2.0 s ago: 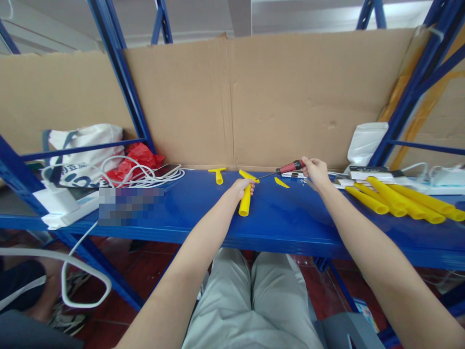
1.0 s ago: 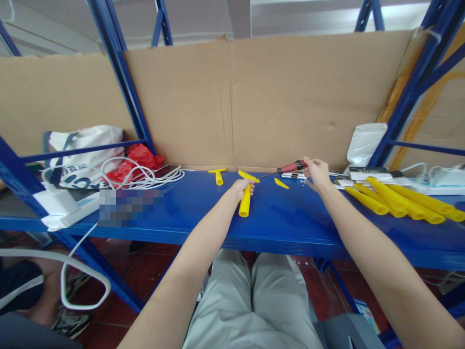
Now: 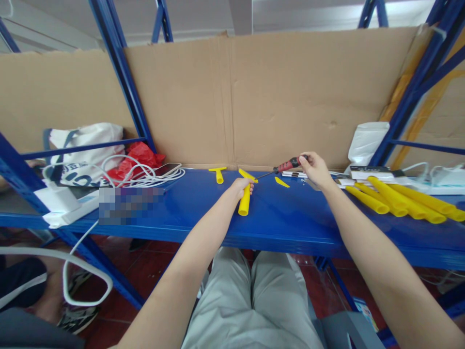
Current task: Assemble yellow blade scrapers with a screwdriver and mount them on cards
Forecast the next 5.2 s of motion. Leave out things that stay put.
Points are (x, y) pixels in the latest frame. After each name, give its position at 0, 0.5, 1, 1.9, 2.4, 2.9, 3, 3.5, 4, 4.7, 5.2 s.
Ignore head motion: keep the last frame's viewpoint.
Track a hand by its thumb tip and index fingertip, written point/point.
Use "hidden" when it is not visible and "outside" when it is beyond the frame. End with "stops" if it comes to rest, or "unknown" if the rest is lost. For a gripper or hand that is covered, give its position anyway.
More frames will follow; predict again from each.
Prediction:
right hand: (296, 157)/(301, 156) (301, 150)/(303, 157) (303, 148)/(307, 159) (303, 149)/(304, 159) (302, 150)/(306, 158) (302, 150)/(303, 157) (301, 151)/(304, 158) (303, 149)/(303, 158) stops

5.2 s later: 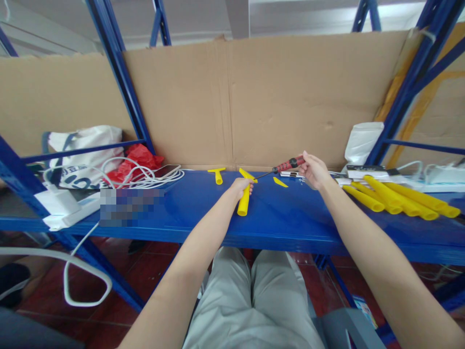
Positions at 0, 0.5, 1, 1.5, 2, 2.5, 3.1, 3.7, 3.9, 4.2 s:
right hand: (301, 149)/(300, 157) (299, 151)/(302, 157) (300, 148)/(302, 159) (296, 153)/(296, 156) (297, 153)/(302, 160) (298, 153)/(307, 162) (302, 149)/(310, 160) (296, 154)/(301, 158) stops

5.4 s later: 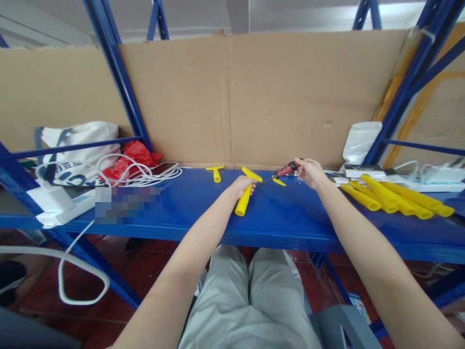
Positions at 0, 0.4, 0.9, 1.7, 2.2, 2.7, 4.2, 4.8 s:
red and black screwdriver: (286, 171) (269, 186) stops
yellow scraper with handle: (246, 193) (246, 193) (246, 193) (246, 193) (246, 193) (249, 190) (263, 178) (263, 178)
left hand: (257, 182)/(257, 182) (256, 182)/(257, 181) (256, 182)/(257, 181) (256, 182)/(257, 181) (256, 181)/(258, 180) (260, 180)/(258, 170) (264, 184)/(271, 177) (263, 183)/(270, 175)
right hand: (294, 159)/(300, 163) (275, 186)/(280, 185) (278, 191)/(280, 190) (306, 183)/(298, 179) (303, 185)/(295, 183) (302, 187)/(299, 188) (274, 178)/(274, 179) (273, 177)/(273, 175)

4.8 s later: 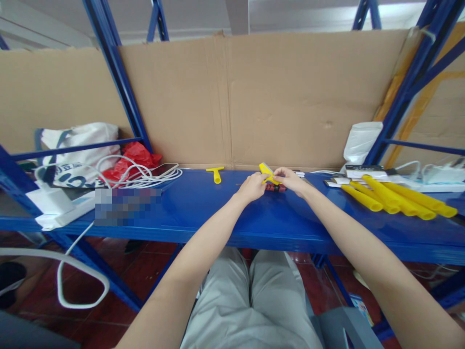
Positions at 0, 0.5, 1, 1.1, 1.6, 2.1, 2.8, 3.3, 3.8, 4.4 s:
yellow scraper with handle: (263, 178) (262, 176) (262, 176) (262, 177) (262, 179) (260, 182) (251, 189) stops
left hand: (263, 184)/(270, 176) (262, 181)/(269, 173) (261, 182)/(267, 174) (261, 186)/(267, 176) (259, 188)/(270, 175) (258, 186)/(270, 173) (257, 188)/(260, 171) stops

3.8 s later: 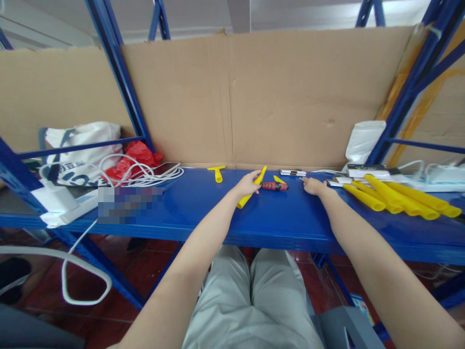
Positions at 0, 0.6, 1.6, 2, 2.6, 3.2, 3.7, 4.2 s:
left hand: (258, 187)/(261, 170) (259, 187)/(262, 170) (260, 186)/(262, 169) (266, 185)/(266, 168) (268, 188)/(270, 168) stops
right hand: (305, 183)/(301, 181) (305, 186)/(300, 184) (295, 181)/(289, 183) (277, 176)/(272, 176) (274, 173)/(271, 173) (273, 173)/(273, 174) (273, 173)/(274, 175) (274, 173)/(280, 178)

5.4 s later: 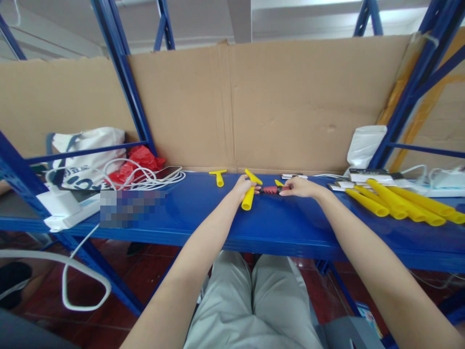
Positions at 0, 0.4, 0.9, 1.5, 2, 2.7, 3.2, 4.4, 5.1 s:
red and black screwdriver: (270, 190) (284, 172) (289, 165) stops
right hand: (278, 194)/(287, 194) (290, 162)/(296, 166) (301, 153)/(302, 158) (302, 153)/(303, 158) (299, 155)/(303, 158) (304, 151)/(305, 155) (305, 151)/(309, 159) stops

